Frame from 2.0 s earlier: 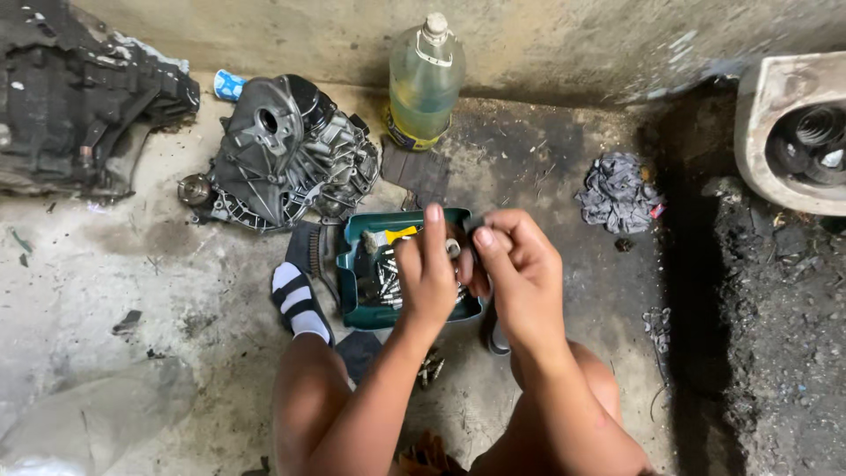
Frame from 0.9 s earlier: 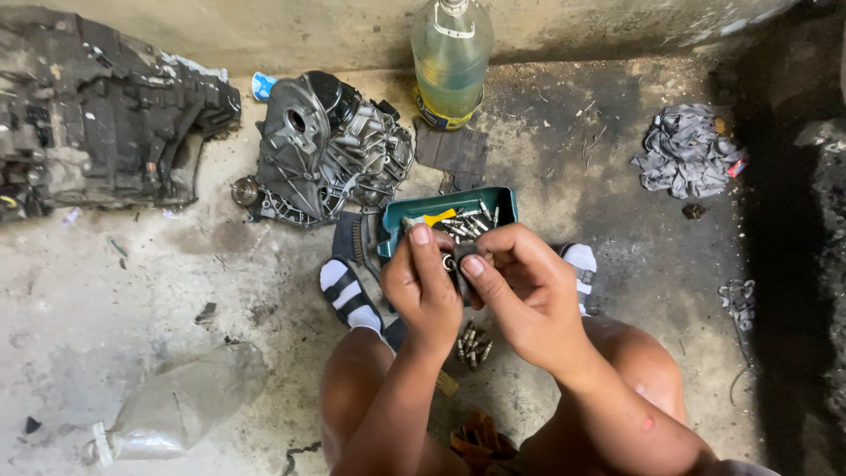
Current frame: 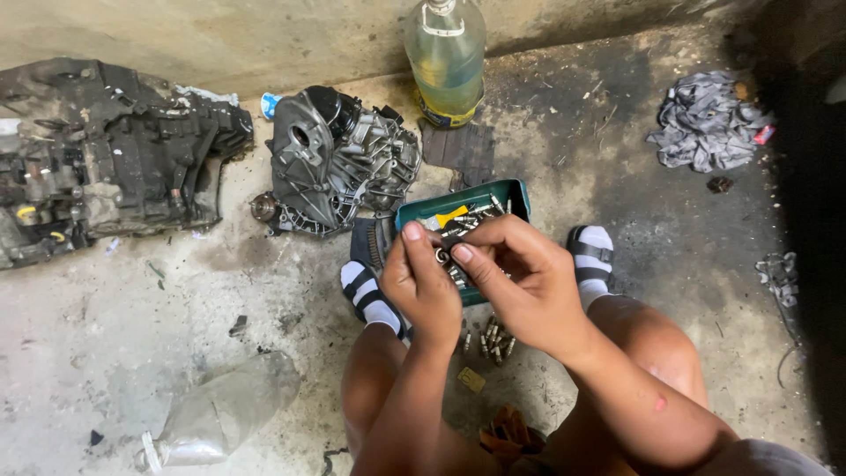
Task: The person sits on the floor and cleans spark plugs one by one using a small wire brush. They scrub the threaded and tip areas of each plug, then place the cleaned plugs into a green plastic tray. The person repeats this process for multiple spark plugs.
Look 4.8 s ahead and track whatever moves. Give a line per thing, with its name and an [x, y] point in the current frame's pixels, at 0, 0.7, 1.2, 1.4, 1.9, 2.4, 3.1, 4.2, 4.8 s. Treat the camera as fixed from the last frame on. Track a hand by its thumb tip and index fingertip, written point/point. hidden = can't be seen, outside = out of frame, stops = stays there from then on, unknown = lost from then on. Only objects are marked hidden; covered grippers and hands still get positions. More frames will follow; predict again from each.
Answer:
small silver metal plug: [443, 255] [463, 255] [492, 254] [490, 251] [475, 247] [473, 254] [471, 260] [484, 270] [488, 272]
small dark abrasive pad: [456, 245] [470, 241] [494, 238] [493, 237] [507, 236] [528, 229] [493, 259] [491, 269] [495, 270]
left hand: [414, 235]/[443, 250] [435, 227]/[460, 249] [465, 220]/[476, 254] [463, 221]/[480, 248] [450, 215]/[481, 242] [450, 215]/[480, 234] [444, 224]/[471, 244] [461, 231]/[478, 252] [467, 229]/[475, 255]
right hand: [464, 254]/[468, 247] [479, 250]/[486, 243] [501, 244]/[508, 239] [502, 241]/[509, 238] [513, 233]/[520, 228] [542, 243]/[535, 222] [499, 264]/[498, 250] [497, 271]/[508, 269] [500, 276]/[513, 273]

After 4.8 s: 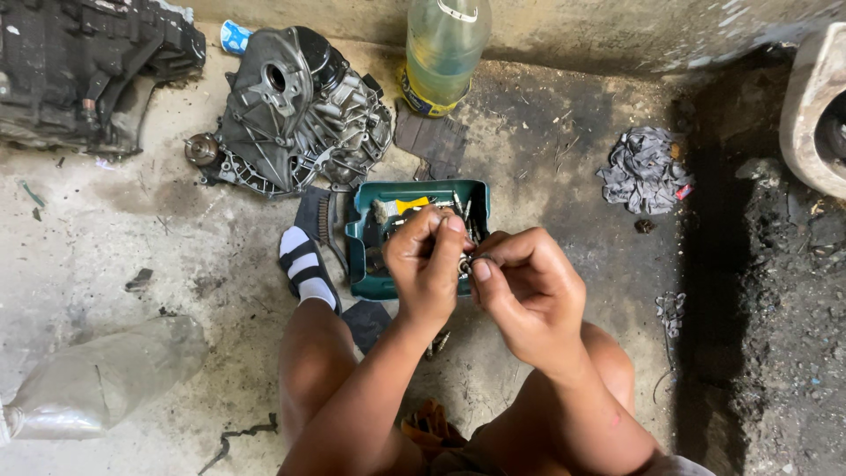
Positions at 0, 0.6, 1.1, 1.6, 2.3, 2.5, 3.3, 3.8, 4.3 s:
small silver metal plug: [464, 264] [461, 270] [457, 268] [479, 264] [486, 267] [495, 270] [491, 269] [478, 255] [472, 259]
small dark abrasive pad: [476, 263] [474, 267] [480, 278] [487, 270] [492, 263] [500, 259] [495, 255] stops
left hand: [452, 218]/[453, 245] [458, 223]/[455, 255] [457, 221]/[456, 252] [480, 217]/[462, 256] [483, 222]/[463, 262] [487, 222]/[468, 261] [471, 217]/[464, 260] [468, 205]/[466, 243] [464, 206]/[462, 242]
right hand: [478, 270]/[493, 269] [478, 273]/[492, 273] [488, 268]/[496, 273] [494, 266]/[504, 269] [498, 255]/[513, 264] [506, 246]/[520, 257] [502, 244]/[514, 252] [496, 244]/[507, 258] [501, 251]/[509, 259]

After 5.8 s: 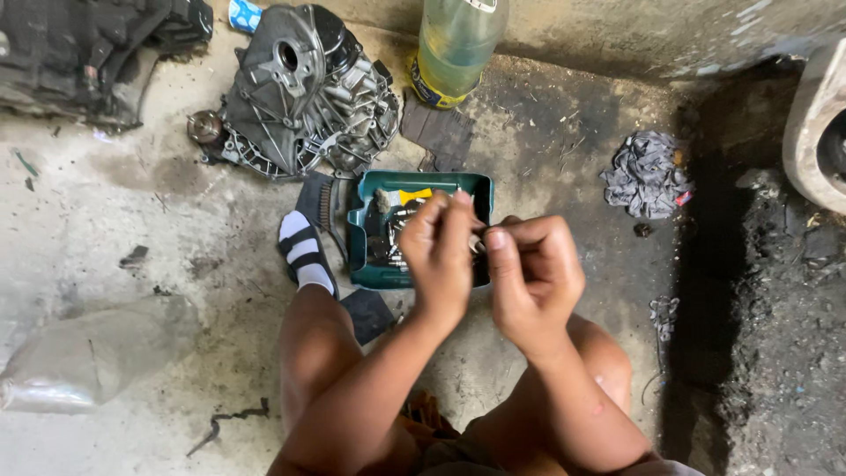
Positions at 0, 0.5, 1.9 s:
small dark abrasive pad: [485, 238] [503, 242] [489, 243]

